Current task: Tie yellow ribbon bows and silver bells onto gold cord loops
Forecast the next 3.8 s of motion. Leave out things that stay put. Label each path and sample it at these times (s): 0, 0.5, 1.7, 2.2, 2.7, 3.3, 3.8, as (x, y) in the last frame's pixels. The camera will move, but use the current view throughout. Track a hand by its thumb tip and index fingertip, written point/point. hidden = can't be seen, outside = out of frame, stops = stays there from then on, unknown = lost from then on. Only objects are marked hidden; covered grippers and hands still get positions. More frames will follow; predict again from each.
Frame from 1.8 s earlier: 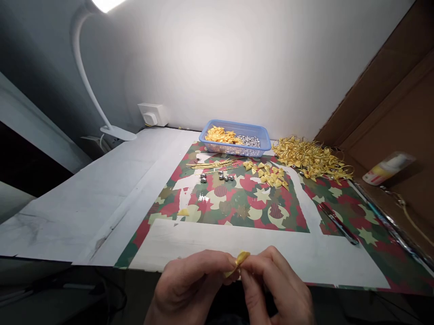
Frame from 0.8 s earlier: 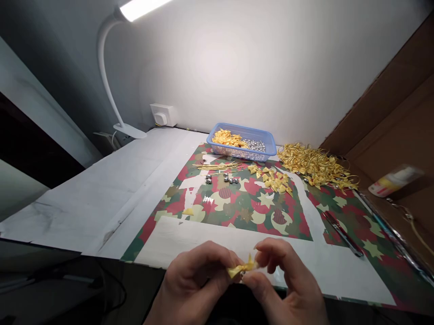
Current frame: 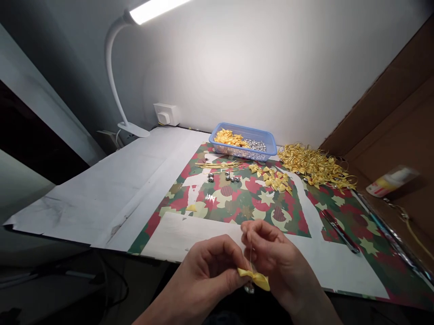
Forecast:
yellow ribbon bow with silver bell: (253, 278) (255, 280) (251, 266) (248, 267) (249, 265) (251, 271) (256, 275)
sewing needle with thread: (251, 237) (267, 209) (256, 249) (258, 253) (265, 242) (273, 230) hidden
left hand: (257, 269)/(249, 277) (263, 272)/(246, 277) (253, 267)/(257, 264) (259, 285)/(253, 236) (256, 271)/(257, 263) (258, 281)/(261, 271) (265, 287)/(261, 244)
right hand: (254, 232)/(256, 238) (267, 212)/(269, 215) (256, 260)/(255, 287) (258, 253)/(264, 286) (272, 251)/(258, 273) (286, 231)/(273, 235) (269, 255)/(262, 235)

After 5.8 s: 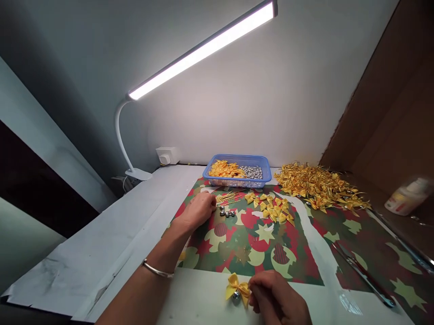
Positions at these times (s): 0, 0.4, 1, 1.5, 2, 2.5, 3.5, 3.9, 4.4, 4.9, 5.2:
gold cord: hidden (218, 196) (249, 293) (246, 303) (235, 302) (229, 311) (223, 314) (229, 313) (230, 311) (228, 317) (228, 320)
left hand: (221, 203)/(220, 197) (224, 194)/(222, 191) (255, 323)/outside outside (240, 307)/outside (233, 317)/outside (230, 313)/outside (231, 316)/outside (235, 307)/outside (236, 312)/outside (238, 313)/outside

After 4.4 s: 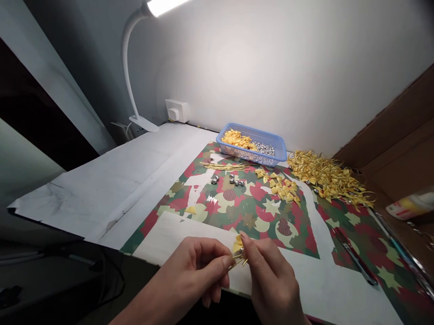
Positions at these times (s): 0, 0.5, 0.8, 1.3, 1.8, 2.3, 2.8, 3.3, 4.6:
yellow ribbon bow with silver bell: (239, 246) (239, 246) (239, 246) (239, 246) (239, 246) (239, 246) (239, 246) (239, 246) (250, 277)
gold cord: (238, 259) (236, 263) (236, 266) (238, 263) (237, 268) (239, 258) (240, 271) (246, 270) (241, 307)
left hand: (244, 257)/(236, 275) (247, 261)/(239, 282) (248, 262)/(233, 284) (242, 258)/(233, 287) (245, 261)/(238, 290) (240, 262)/(239, 252) (241, 256)/(239, 274) (245, 252)/(239, 268) (247, 280)/(246, 305)
right hand: (254, 257)/(247, 232) (242, 258)/(235, 234) (241, 261)/(233, 240) (250, 268)/(242, 245) (252, 264)/(238, 264) (256, 256)/(247, 265) (260, 257)/(248, 253) (279, 233)/(264, 230) (266, 272)/(253, 284)

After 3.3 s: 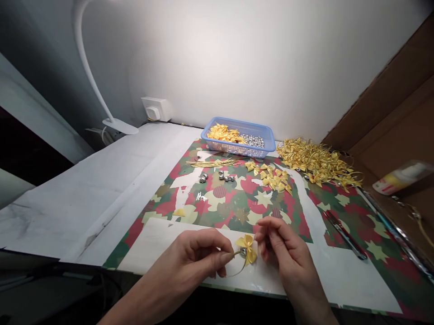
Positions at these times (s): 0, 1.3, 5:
yellow ribbon bow with silver bell: (247, 249) (240, 279) (230, 262)
gold cord: (237, 270) (232, 311) (227, 276)
left hand: (235, 252)/(230, 269) (236, 283)/(237, 309) (230, 261)/(233, 273)
right hand: (270, 227)/(255, 225) (258, 270)/(245, 284) (248, 278)/(238, 277)

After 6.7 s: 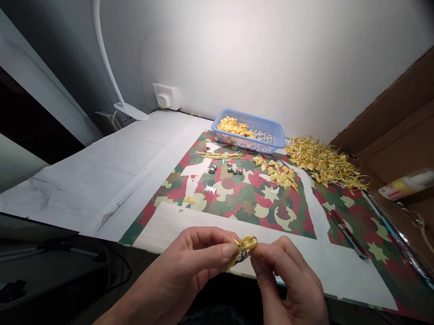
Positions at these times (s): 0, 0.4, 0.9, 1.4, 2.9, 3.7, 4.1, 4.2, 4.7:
yellow ribbon bow with silver bell: (243, 249) (243, 252) (244, 252) (244, 252) (245, 249) (246, 255) (246, 256) stops
gold cord: (237, 246) (235, 249) (235, 250) (235, 254) (238, 249) (236, 263) (232, 271) stops
left hand: (241, 245)/(240, 251) (242, 247)/(240, 257) (243, 249)/(240, 259) (241, 246)/(240, 255) (241, 251)/(240, 271) (243, 250)/(239, 264) (240, 255)/(238, 266) stops

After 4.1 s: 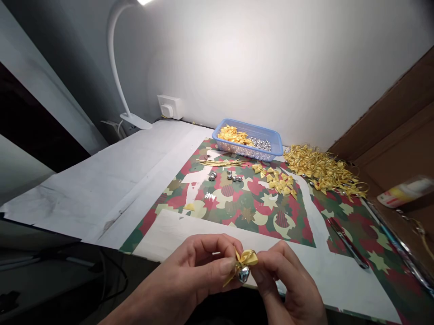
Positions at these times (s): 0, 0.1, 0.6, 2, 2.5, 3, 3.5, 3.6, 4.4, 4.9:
yellow ribbon bow with silver bell: (245, 264) (245, 265) (246, 266) (243, 263) (234, 232) (234, 232) (228, 250) (222, 256) (213, 274) (228, 278)
gold cord: (231, 277) (231, 279) (231, 280) (235, 253) (227, 219) (230, 220) (229, 260) (227, 240) (235, 238) (236, 246)
sewing needle with thread: hidden hidden hidden hidden (250, 236) (248, 239) (241, 253) (239, 257) (246, 240) hidden
left hand: (239, 261)/(237, 273) (239, 261)/(236, 272) (239, 262)/(236, 273) (233, 247)/(228, 268) (227, 212)/(223, 221) (225, 213)/(223, 225) (229, 218)/(233, 228) (228, 217)/(229, 230) (224, 224)/(223, 236) (239, 229)/(239, 244)
right hand: (255, 262)/(248, 276) (255, 263)/(247, 276) (256, 263)/(250, 279) (255, 259)/(252, 278) (263, 241)/(254, 248) (263, 242)/(255, 249) (239, 261)/(234, 277) (253, 255)/(245, 268) (258, 242)/(255, 258) (246, 241)/(236, 248)

